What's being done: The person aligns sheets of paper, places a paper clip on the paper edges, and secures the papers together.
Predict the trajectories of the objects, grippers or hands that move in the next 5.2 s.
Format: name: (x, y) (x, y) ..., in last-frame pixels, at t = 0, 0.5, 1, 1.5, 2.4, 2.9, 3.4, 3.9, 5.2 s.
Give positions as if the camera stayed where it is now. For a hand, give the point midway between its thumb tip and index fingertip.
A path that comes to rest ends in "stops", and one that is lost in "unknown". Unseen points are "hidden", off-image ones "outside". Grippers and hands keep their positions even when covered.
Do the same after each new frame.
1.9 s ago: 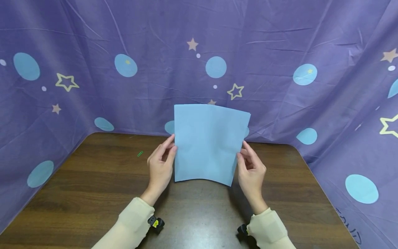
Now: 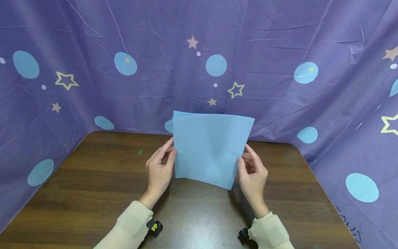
right hand: (238, 152) (237, 150) (236, 147) (235, 149) (236, 151) (236, 151) (236, 151) (236, 152) (241, 144)

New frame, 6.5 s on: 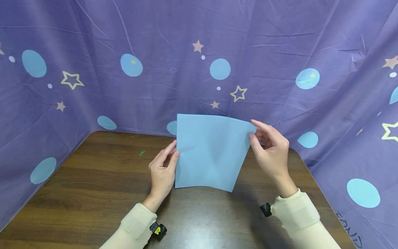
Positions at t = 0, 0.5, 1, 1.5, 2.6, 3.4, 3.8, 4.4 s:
right hand: (248, 128) (242, 122) (231, 124) (217, 118) (196, 116) (190, 118) stops

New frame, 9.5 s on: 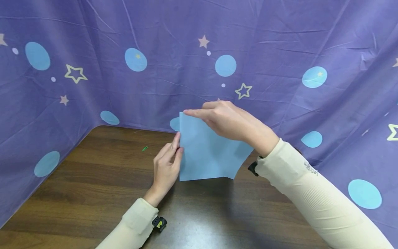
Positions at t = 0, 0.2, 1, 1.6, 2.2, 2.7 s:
right hand: (190, 115) (191, 114) (196, 115) (198, 117) (199, 116) (201, 116)

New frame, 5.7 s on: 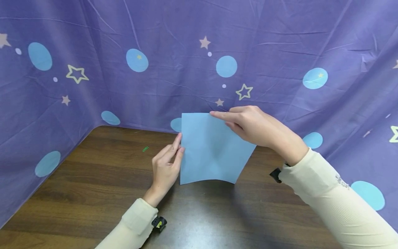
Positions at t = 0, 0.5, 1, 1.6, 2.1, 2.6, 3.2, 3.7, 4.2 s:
right hand: (215, 118) (217, 118) (220, 118) (221, 118) (224, 118) (227, 118) (229, 118) (231, 119) (233, 120)

